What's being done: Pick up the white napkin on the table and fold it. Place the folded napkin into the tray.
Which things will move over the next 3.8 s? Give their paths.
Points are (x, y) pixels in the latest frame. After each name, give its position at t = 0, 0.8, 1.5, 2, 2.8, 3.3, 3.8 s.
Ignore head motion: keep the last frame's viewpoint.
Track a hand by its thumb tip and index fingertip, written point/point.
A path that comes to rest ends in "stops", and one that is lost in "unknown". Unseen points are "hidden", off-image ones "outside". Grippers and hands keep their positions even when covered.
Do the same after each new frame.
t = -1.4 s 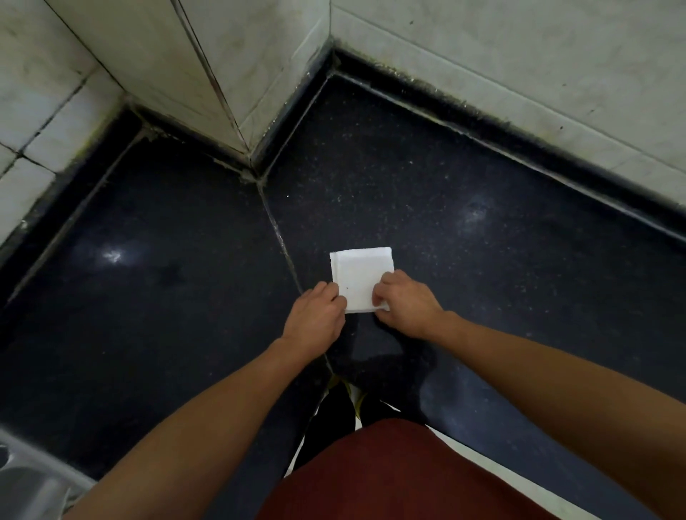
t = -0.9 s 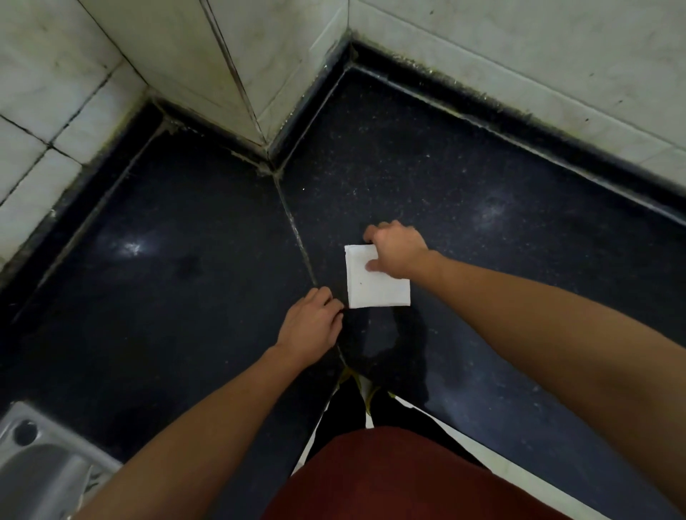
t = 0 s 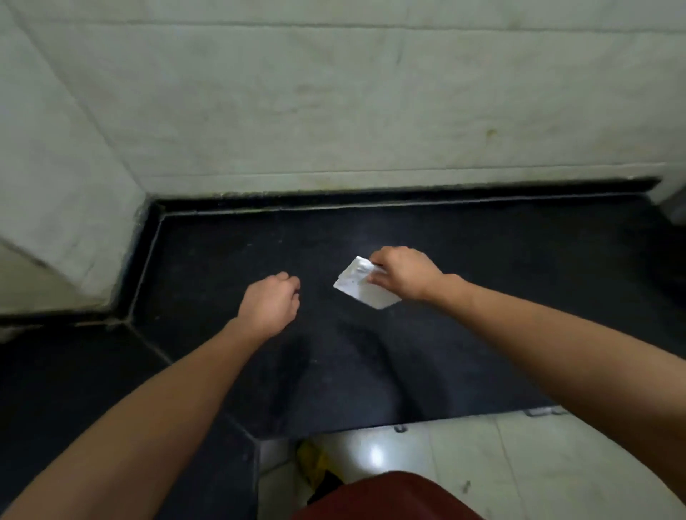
folded white napkin: (368, 283) outside outside outside outside outside outside
left hand: (297, 291)/(295, 290) outside outside outside outside outside outside
right hand: (368, 276)/(381, 274) outside outside outside outside outside outside

